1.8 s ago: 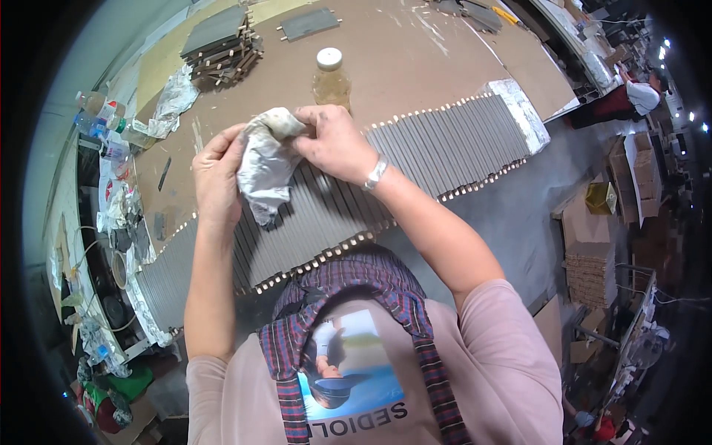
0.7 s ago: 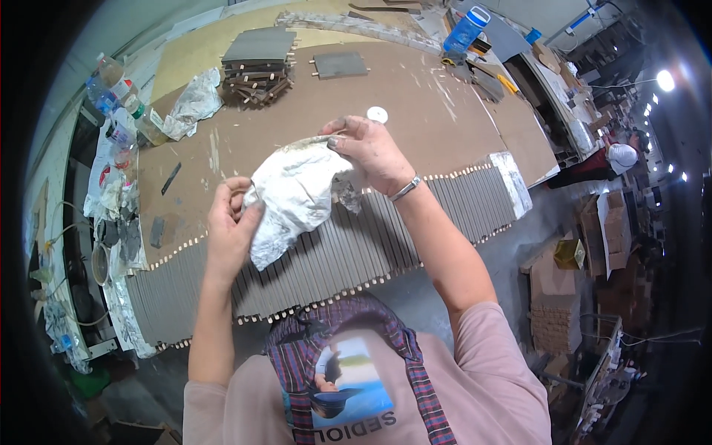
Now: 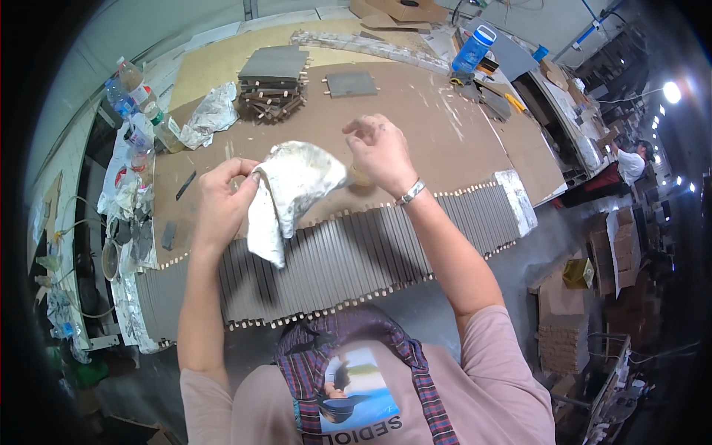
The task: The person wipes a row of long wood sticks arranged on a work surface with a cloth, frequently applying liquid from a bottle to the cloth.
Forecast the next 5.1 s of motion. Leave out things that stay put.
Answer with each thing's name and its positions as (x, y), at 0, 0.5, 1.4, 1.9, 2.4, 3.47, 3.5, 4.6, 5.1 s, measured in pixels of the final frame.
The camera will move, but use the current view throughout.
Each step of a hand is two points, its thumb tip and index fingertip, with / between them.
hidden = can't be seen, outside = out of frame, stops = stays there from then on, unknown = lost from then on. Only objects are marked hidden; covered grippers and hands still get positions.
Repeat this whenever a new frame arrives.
stained white cloth: (287, 189) (268, 209) (212, 197) (284, 204) (288, 219) (259, 234) (258, 243) (299, 212) (305, 216)
white-capped bottle of yellowish liquid: (362, 169) (362, 169) (362, 169) (329, 154) (340, 171) (340, 164) (338, 166) (335, 172) (335, 172)
left hand: (253, 180)/(254, 178) (264, 182)/(267, 180) (202, 183)/(206, 171) (279, 199)/(274, 172) (269, 192)/(282, 179) (281, 259)/(293, 242) (298, 279)/(315, 266) (347, 248)/(361, 243) (348, 250)/(358, 242)
right hand: (340, 148)/(338, 140) (294, 192)/(290, 177) (379, 175)/(396, 147) (340, 181)/(341, 140) (342, 174)/(329, 156) (327, 178)/(342, 141) (325, 180)/(343, 143) (403, 207)/(406, 202) (404, 208)/(405, 199)

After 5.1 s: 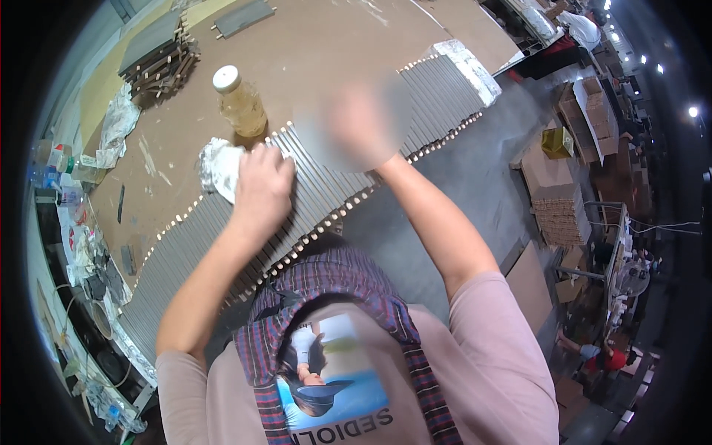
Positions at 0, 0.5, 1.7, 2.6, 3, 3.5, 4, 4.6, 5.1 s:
stained white cloth: (222, 167) (219, 159) (204, 179) (161, 221) (166, 206) (171, 219) (180, 211) (142, 224) (163, 234)
left hand: (284, 181)/(293, 168) (277, 173)/(282, 163) (256, 200)/(269, 194) (198, 237)/(209, 235) (165, 213)/(170, 207) (174, 210)/(186, 201) (187, 209)/(203, 208) (173, 235)/(174, 231) (198, 244)/(208, 241)
right hand: (336, 110)/(334, 100) (330, 113)/(331, 105) (329, 108)/(336, 102) (335, 103)/(341, 94) (336, 102)/(341, 96) (280, 212)/(276, 173) (202, 294)/(209, 263) (235, 290)/(247, 253) (237, 287)/(242, 253)

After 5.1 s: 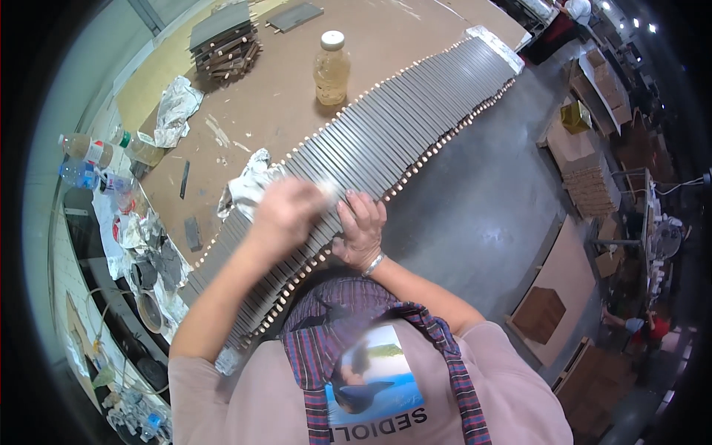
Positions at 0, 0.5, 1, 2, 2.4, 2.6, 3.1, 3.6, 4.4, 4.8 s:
stained white cloth: (251, 184) (270, 151) (246, 155) (207, 129) (237, 127) (241, 125) (240, 137) (229, 150) (259, 147) (258, 148)
white-capped bottle of yellowish liquid: (332, 71) (332, 71) (332, 71) (332, 71) (332, 71) (332, 71) (332, 71) (327, 72) (291, 73) (292, 63)
left hand: (292, 192)/(305, 186) (270, 169)/(275, 150) (230, 165)/(233, 157) (205, 137)/(216, 130) (218, 144)/(221, 128) (230, 135)/(230, 119) (223, 136)/(219, 128) (207, 139)/(211, 129) (235, 131)/(243, 120) (232, 136)/(242, 125)
right hand: (330, 238)/(336, 202) (325, 236)/(330, 203) (251, 183)/(261, 167) (195, 69)/(189, 63) (198, 72)/(195, 69) (208, 74)/(204, 70) (227, 88)/(227, 93) (343, 86)/(336, 56) (291, 88)/(278, 72) (293, 75)/(282, 67)

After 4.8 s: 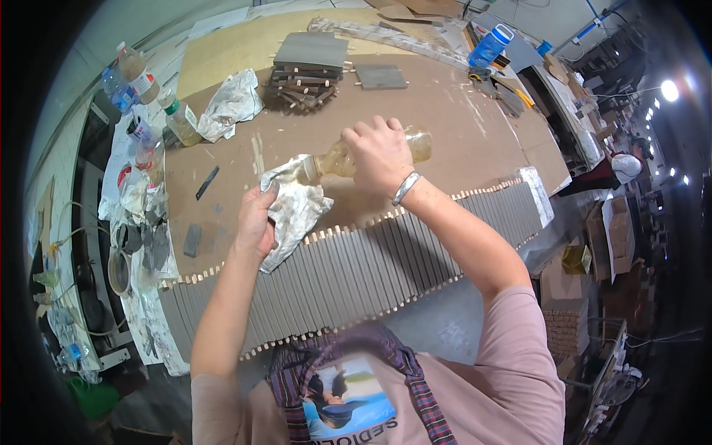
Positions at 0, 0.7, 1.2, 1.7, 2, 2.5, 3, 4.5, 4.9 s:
stained white cloth: (293, 208) (258, 234) (290, 260) (268, 202) (278, 218) (258, 236) (317, 255) (276, 203) (264, 209)
white-capped bottle of yellowish liquid: (365, 155) (337, 158) (336, 176) (336, 176) (336, 176) (336, 176) (336, 176) (336, 168) (325, 180)
left hand: (276, 183)/(289, 177) (250, 259)/(267, 235) (291, 290)/(319, 279) (277, 238)/(308, 221) (274, 276)/(307, 265) (273, 283)/(300, 280) (328, 292)/(354, 285) (245, 188)/(267, 179) (237, 190)/(258, 182)
right hand: (358, 159)/(352, 144) (320, 180)/(337, 132) (364, 201)/(370, 169) (376, 269)/(381, 245) (376, 261)/(380, 241) (386, 254)/(384, 239) (396, 260)/(394, 242) (317, 184)/(344, 145) (321, 180)/(307, 161)

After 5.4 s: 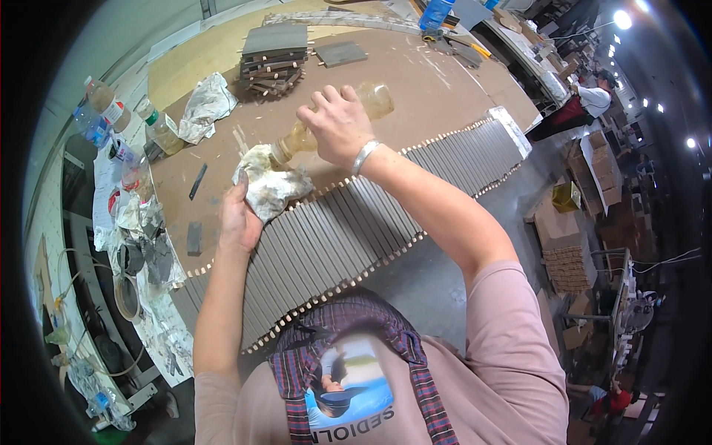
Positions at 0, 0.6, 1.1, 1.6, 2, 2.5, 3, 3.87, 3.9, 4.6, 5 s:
stained white cloth: (270, 185) (283, 188) (308, 213) (257, 182) (251, 210) (219, 233) (207, 288) (196, 263) (200, 275) (218, 250) (183, 237)
white-capped bottle of yellowish liquid: (330, 125) (306, 130) (327, 151) stops
left hand: (242, 170)/(262, 163) (273, 204)/(285, 195) (322, 251)/(351, 239) (249, 208)/(264, 186) (258, 245)/(284, 233) (214, 259)/(234, 253) (209, 314)/(231, 324) (195, 281)/(205, 278) (201, 305)/(216, 307) (209, 259)/(210, 258) (196, 268)/(210, 262)
right hand: (320, 130)/(311, 122) (316, 146)/(315, 117) (348, 160)/(352, 128) (397, 201)/(400, 183) (398, 198)/(401, 183) (279, 358)/(267, 349) (261, 374)/(245, 364) (239, 369)/(232, 362) (240, 369)/(233, 362) (239, 371)/(233, 364) (237, 375)/(223, 364)

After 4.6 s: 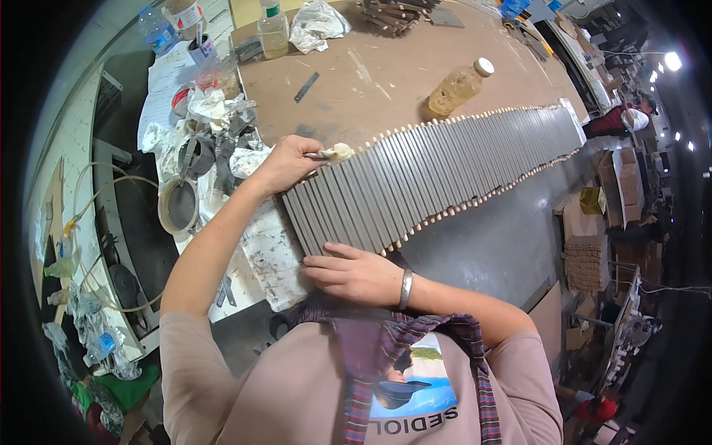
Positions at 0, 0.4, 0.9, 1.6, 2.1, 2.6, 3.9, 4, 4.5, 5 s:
stained white cloth: (335, 152) (312, 123) (352, 142) (382, 139) (376, 151) (377, 139) (390, 136) (405, 156) (417, 121) (441, 143)
left hand: (322, 160)/(321, 160) (316, 162)/(342, 156) (364, 182)/(388, 182) (410, 163)/(425, 163) (412, 185)/(422, 176) (412, 161)/(425, 154) (436, 163)/(432, 161) (443, 183)/(439, 182) (464, 147)/(464, 145) (479, 164)/(478, 162)
right hand: (335, 292)/(326, 284) (334, 295)/(317, 283) (332, 292)/(319, 280) (385, 264)/(382, 249) (433, 224)/(430, 206) (446, 218)/(445, 200) (444, 209)/(453, 190) (446, 207)/(454, 189) (481, 190)/(499, 166) (476, 187)/(494, 166)

